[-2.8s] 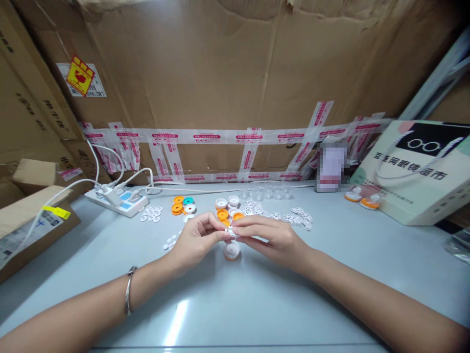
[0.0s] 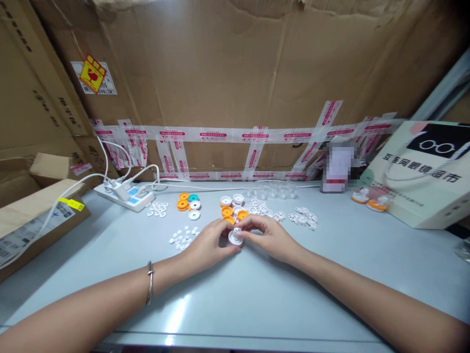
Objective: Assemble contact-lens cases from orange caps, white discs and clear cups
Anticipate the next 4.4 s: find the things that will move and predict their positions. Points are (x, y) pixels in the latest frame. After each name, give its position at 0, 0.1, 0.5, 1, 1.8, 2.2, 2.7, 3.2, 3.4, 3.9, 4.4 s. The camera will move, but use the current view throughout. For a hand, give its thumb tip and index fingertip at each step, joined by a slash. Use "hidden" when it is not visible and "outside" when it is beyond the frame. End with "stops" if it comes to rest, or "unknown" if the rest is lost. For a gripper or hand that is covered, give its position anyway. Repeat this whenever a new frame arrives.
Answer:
white lens basket insert: (237, 231) (237, 232) (235, 233) (237, 233) (237, 235) (234, 229) (233, 220) (237, 221) (240, 221) (246, 223) (245, 220)
orange and white lens-case cap: (235, 238) (235, 239) (235, 239) (235, 238) (237, 239) (236, 234) (239, 230) (241, 233) stops
clear plastic cup: hidden hidden hidden hidden hidden (293, 190) (293, 191) (263, 193) (250, 207) (249, 213) (247, 218)
left hand: (240, 247)/(238, 236) (240, 247)/(238, 237) (240, 248)/(237, 237) (241, 246)/(240, 239) (239, 248)/(241, 237) (241, 244)/(241, 235) (240, 240)/(245, 228) (243, 241)/(234, 225) (246, 241)/(236, 226) (247, 240)/(245, 226) (246, 237)/(240, 220)
right hand: (238, 235)/(236, 231) (238, 234)/(235, 231) (237, 237)/(236, 237) (237, 236)/(235, 231) (279, 191)/(275, 188) (290, 193)/(288, 183) (289, 193)/(289, 187) (265, 196)/(268, 187) (254, 210)/(253, 201) (253, 214)/(251, 204) (250, 220)/(246, 211)

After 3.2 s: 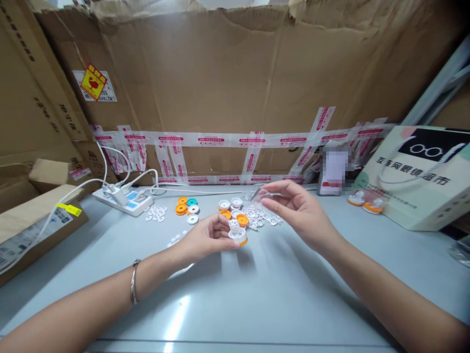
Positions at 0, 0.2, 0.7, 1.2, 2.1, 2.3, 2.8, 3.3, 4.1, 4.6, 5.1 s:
clear plastic cup: (259, 197) (247, 211) (246, 218) (243, 222) (243, 223) (243, 222) (240, 220) (239, 220) (240, 219) (243, 225) (239, 224)
left hand: (240, 245)/(232, 229) (243, 245)/(233, 230) (244, 244)/(242, 230) (243, 241)/(238, 224) (244, 241)/(237, 225) (243, 241)/(236, 226) (243, 238)/(235, 224) (240, 235)/(231, 224) (238, 246)/(233, 228) (231, 249)/(237, 240) (243, 239)/(235, 232)
right hand: (261, 200)/(264, 192) (250, 215)/(250, 205) (250, 218)/(248, 208) (247, 224)/(243, 215) (246, 229)/(242, 219) (244, 228)/(244, 220) (246, 220)/(247, 220) (244, 223)/(248, 222) (240, 242)/(239, 211) (241, 248)/(242, 217) (239, 247)/(238, 221)

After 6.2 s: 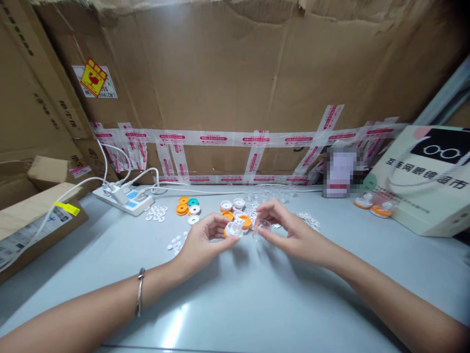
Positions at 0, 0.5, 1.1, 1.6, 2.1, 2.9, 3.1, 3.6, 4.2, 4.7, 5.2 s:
white lens basket insert: (238, 225) (244, 231) (243, 226) (243, 228) (243, 224) (271, 213) (272, 222) (271, 240) stops
orange and white lens-case cap: (233, 230) (238, 239) (244, 241) (244, 247) (242, 235) (241, 253) (239, 241) (240, 238) (246, 245) stops
clear plastic cup: (261, 227) (254, 245) stops
left hand: (239, 239)/(232, 226) (245, 250)/(235, 235) (236, 247)/(242, 236) (236, 251)/(245, 244) (239, 247)/(239, 228) (248, 261)/(240, 249) (243, 251)/(239, 238) (243, 250)/(240, 234) (250, 265)/(237, 239) (249, 261)/(236, 239) (249, 257)/(236, 236)
right hand: (259, 229)/(255, 215) (246, 254)/(242, 222) (252, 250)/(246, 210) (253, 253)/(240, 236) (250, 244)/(251, 203) (265, 217)/(262, 215) (268, 226)/(269, 227) (266, 233)/(267, 222) (251, 255)/(236, 237) (255, 257)/(236, 239) (252, 253)/(234, 237)

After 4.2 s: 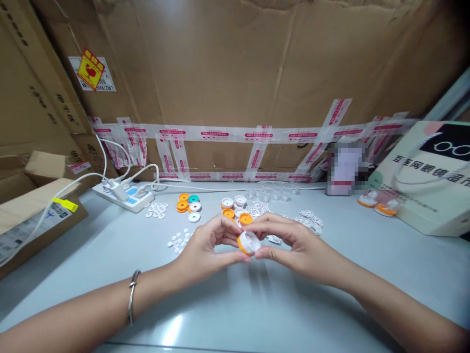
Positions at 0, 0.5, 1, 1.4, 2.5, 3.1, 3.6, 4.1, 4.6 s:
orange and white lens-case cap: (248, 243) (248, 246) (246, 243) (247, 242) (248, 238) (246, 239) (247, 242) (245, 241) (243, 229)
left hand: (251, 264)/(239, 238) (250, 260)/(237, 237) (250, 256)/(238, 234) (251, 253)/(239, 231) (250, 250)/(237, 230) (247, 247)/(236, 230) (248, 250)/(238, 233) (247, 252)/(241, 233) (240, 237)/(241, 226)
right hand: (253, 254)/(238, 235) (257, 256)/(237, 237) (253, 252)/(235, 235) (254, 252)/(236, 234) (255, 240)/(241, 228) (253, 241)/(240, 228) (252, 245)/(238, 232) (252, 250)/(239, 236) (250, 241)/(254, 215)

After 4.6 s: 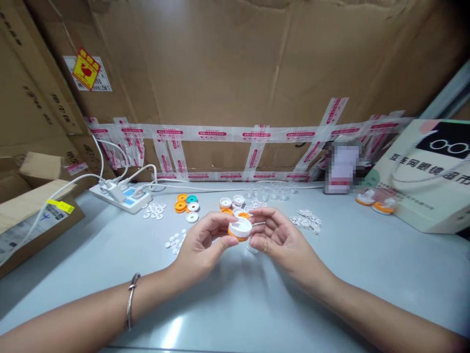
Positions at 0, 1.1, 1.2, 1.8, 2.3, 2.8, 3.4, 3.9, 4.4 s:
orange and white lens-case cap: (240, 229) (245, 235) (246, 236) (244, 239) (247, 232) (246, 231) (246, 235) (245, 239) (245, 242)
left hand: (237, 237)/(238, 226) (240, 243)/(250, 225) (240, 243)/(251, 225) (241, 250)/(249, 231) (238, 235)/(247, 218) (238, 234)/(247, 216) (237, 240)/(249, 225) (236, 243)/(254, 229) (234, 244)/(260, 236)
right hand: (247, 241)/(251, 215) (245, 246)/(254, 233) (244, 247)/(254, 234) (244, 251)/(252, 236) (250, 247)/(258, 233) (251, 242)/(255, 230) (246, 249)/(254, 237) (243, 256)/(252, 238) (241, 257)/(251, 239)

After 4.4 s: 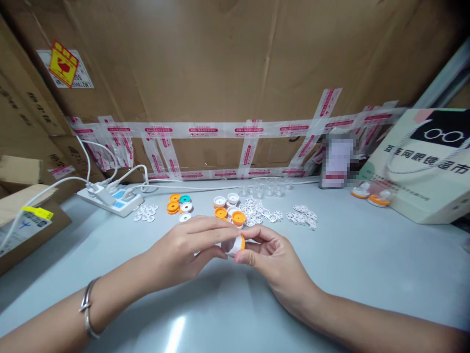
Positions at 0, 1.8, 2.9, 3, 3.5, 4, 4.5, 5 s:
white lens basket insert: hidden hidden (233, 221) (234, 225) (234, 230) (236, 218) (201, 204) hidden
orange and white lens-case cap: (234, 245) (271, 190) (240, 231) (240, 231) (239, 233) (244, 228) (246, 220) (244, 222)
left hand: (223, 247)/(250, 239) (273, 242)/(279, 235) (229, 224)/(236, 212) (231, 227)/(238, 218) (230, 231)/(234, 232) (233, 224)/(243, 206) (204, 205)/(208, 206) (238, 232)/(239, 220)
right hand: (230, 261)/(242, 241) (280, 193)/(270, 181) (251, 236)/(238, 219) (250, 237)/(238, 219) (244, 241)/(234, 223) (253, 233)/(243, 214) (256, 221)/(245, 210) (257, 215)/(245, 219)

